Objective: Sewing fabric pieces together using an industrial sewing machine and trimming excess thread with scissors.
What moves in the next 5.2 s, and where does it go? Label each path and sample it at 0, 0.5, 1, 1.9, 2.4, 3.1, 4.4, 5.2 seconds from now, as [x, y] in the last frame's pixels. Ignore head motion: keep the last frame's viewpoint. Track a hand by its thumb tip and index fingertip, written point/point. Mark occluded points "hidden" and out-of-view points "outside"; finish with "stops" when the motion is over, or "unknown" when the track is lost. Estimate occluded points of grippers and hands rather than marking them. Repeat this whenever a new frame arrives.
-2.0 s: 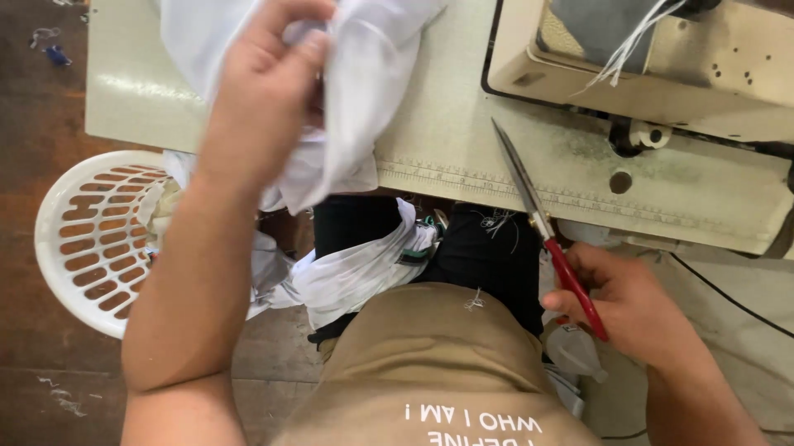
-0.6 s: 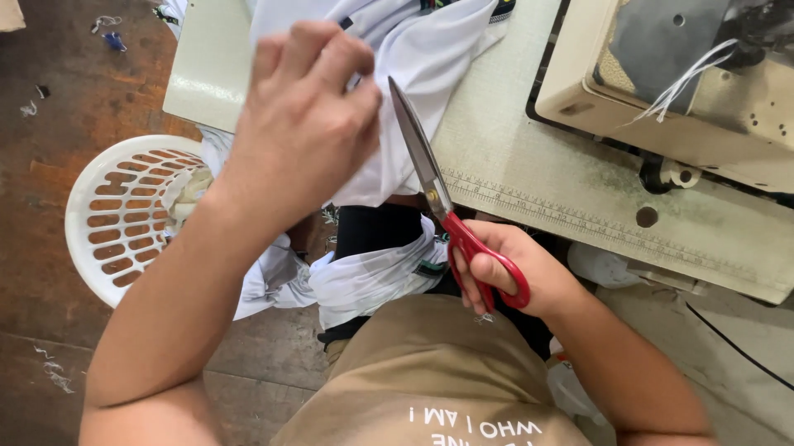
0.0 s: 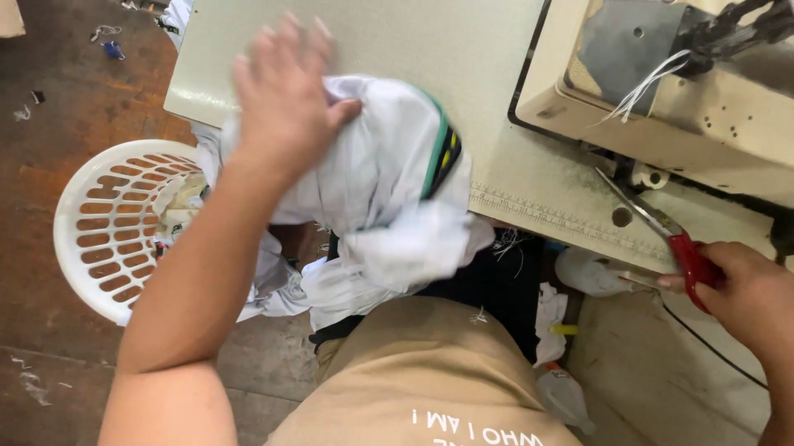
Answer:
red-handled scissors: [667, 229] [680, 205] [664, 201] [664, 201] [664, 201] [664, 201] hidden hidden
white jersey with floral panels and green trim: [378, 180] [130, 186] hidden hidden hidden hidden hidden hidden
white jersey with floral panels and green trim: [347, 292] [347, 292] [361, 273] [391, 151] [360, 80] [463, 32] [673, 85] [625, 73]
left hand: [356, 89]/[316, 33] [14, 203]/[29, 156] unknown
right hand: [671, 277]/[694, 261] [688, 251]/[697, 218] [417, 280]/[413, 258] unknown

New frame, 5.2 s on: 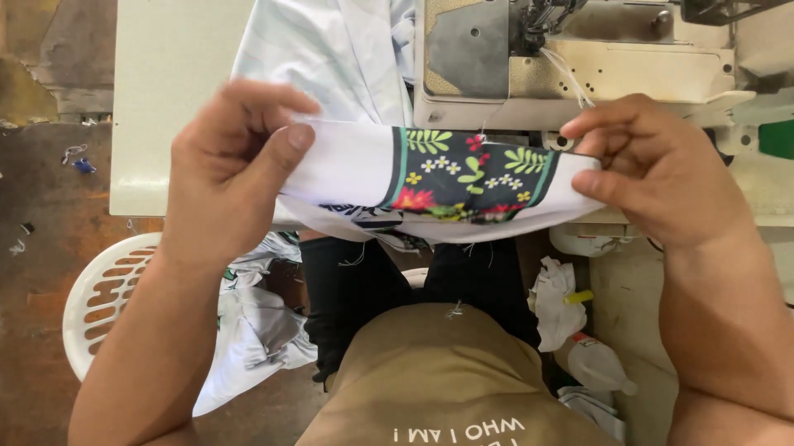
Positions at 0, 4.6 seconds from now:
white jersey with floral panels and green trim: [385, 149] [388, 82]
left hand: [306, 126]/[311, 113] [520, 72]/[486, 69]
right hand: [576, 180]/[574, 133] [547, 86]/[516, 82]

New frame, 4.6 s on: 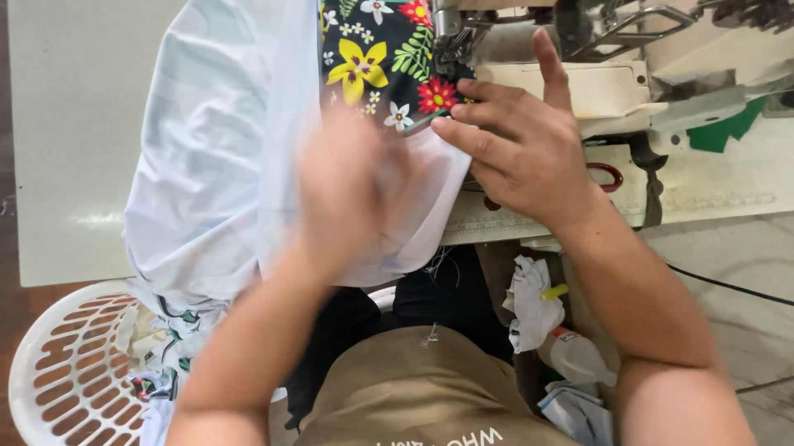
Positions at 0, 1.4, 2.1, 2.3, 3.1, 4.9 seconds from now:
white jersey with floral panels and green trim: [292, 142] [206, 316] [330, 182] [334, 169] [331, 144] [331, 280]
left hand: [426, 123]/[392, 122] [464, 179]/[418, 167] [414, 66]/[434, 28] [409, 55]/[415, 44] [376, 38]/[363, 57] [366, 283]/[367, 258]
right hand: [465, 126]/[431, 127] [460, 154]/[457, 160] [468, 275]/[456, 281] [470, 260]/[457, 262] [476, 153]/[459, 160] [522, 223]/[492, 249]

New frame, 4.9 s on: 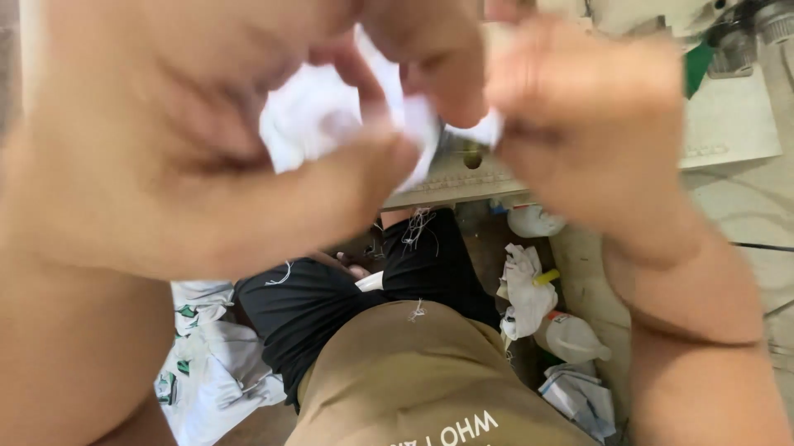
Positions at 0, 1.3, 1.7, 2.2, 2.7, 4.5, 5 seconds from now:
white jersey with floral panels and green trim: [323, 118] [335, 101] [315, 94] [257, 108] [395, 52] [303, 98] [265, 70]
left hand: [347, 78]/[345, 39] outside/[363, 7] outside [160, 43]/[176, 42] [237, 91]/[256, 67] [317, 49]/outside unknown
right hand: [474, 91]/[452, 116] [444, 121]/[429, 132] [445, 86]/[429, 86] [426, 84]/[424, 70] [405, 77]/[404, 63] [439, 94]/[434, 88] [402, 53]/[403, 42]

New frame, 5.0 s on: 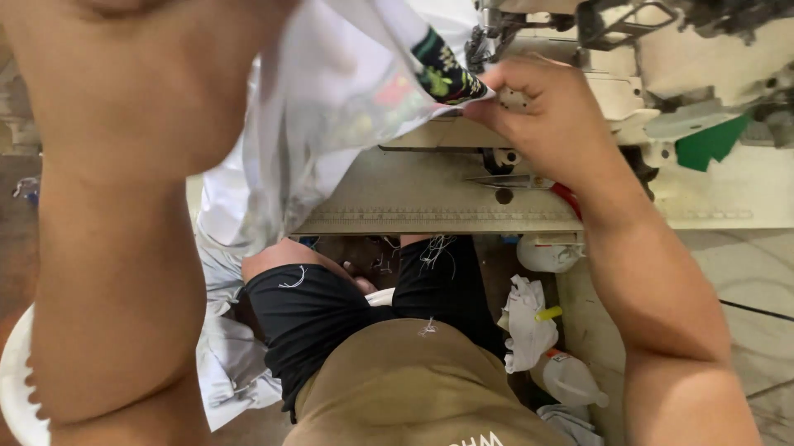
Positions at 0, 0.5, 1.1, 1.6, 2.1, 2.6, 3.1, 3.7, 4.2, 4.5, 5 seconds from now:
white jersey with floral panels and green trim: [329, 105] [357, 188] [361, 125] [356, 103] [369, 101] [318, 76] [314, 73] [269, 74] [320, 101] [349, 114] [363, 113]
right hand: [462, 106]/[464, 96] [487, 70]/[466, 68] [498, 225]/[477, 228] [498, 208]/[483, 205] [500, 145]/[476, 139] [509, 149]/[467, 130] [501, 148]/[488, 133] [486, 139]/[488, 88] [488, 129]/[483, 118] [485, 133]/[480, 98] [485, 119]/[481, 112]

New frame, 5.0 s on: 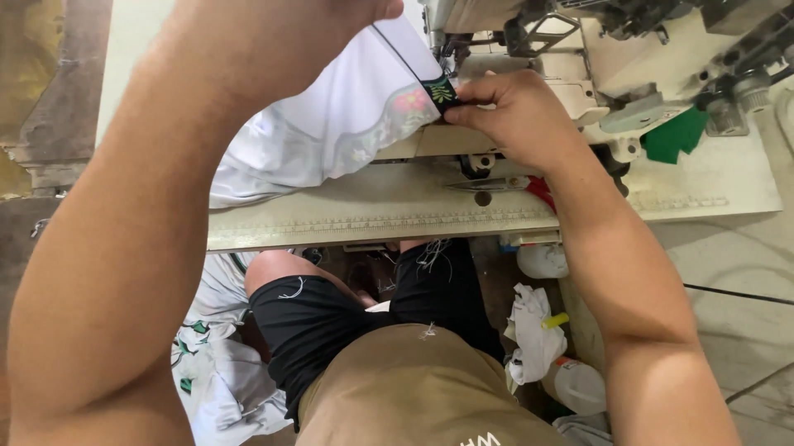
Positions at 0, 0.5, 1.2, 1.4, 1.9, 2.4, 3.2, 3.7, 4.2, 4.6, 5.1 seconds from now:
white jersey with floral panels and green trim: [341, 118] [327, 166] [331, 123] [333, 116] [345, 113] [350, 115] [298, 113] [307, 98] [307, 99] [307, 100] [325, 98]
right hand: [448, 115]/[445, 110] [432, 116]/[422, 93] [488, 207]/[467, 209] [475, 211]/[461, 212] [459, 177]/[450, 175] [460, 142]/[443, 146] [444, 147]/[441, 145] [438, 155]/[441, 144] stops

